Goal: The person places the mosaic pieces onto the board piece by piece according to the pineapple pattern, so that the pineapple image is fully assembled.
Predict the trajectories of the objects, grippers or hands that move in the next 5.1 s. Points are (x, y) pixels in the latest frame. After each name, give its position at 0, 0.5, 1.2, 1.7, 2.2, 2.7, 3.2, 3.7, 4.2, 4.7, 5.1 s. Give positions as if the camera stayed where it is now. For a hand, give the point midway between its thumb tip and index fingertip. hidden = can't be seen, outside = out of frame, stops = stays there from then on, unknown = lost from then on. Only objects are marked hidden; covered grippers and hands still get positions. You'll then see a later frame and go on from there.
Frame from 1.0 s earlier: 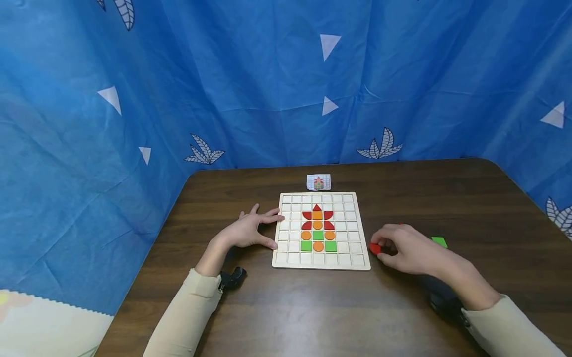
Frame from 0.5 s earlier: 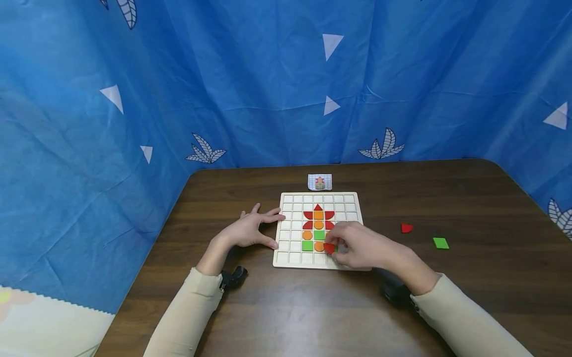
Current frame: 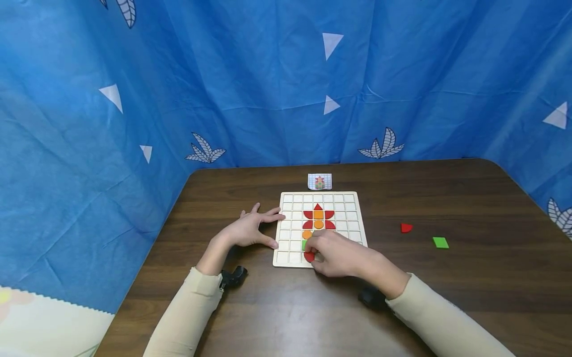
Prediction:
green square mosaic piece: (441, 242) (441, 242) (441, 242) (441, 242) (441, 241) (429, 238) (381, 233) (336, 247) (323, 257) stops
right hand: (311, 263) (313, 262) (375, 245) (421, 239) (439, 244) (428, 241) (381, 236) (335, 252) (321, 261) (318, 265) (337, 256)

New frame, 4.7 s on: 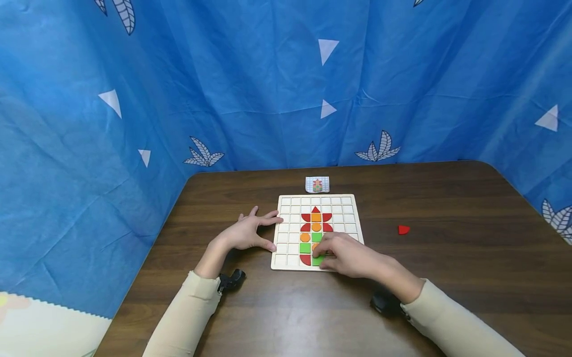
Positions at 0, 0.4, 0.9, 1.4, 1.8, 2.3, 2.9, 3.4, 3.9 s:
red quarter-circle mosaic piece: (403, 229) (403, 229) (404, 229) (404, 229) (403, 229) (380, 231) (337, 251) (331, 259) hidden
right hand: (316, 267) (334, 258) (382, 235) (402, 232) (401, 232) (377, 235) (334, 257) (327, 267) unknown

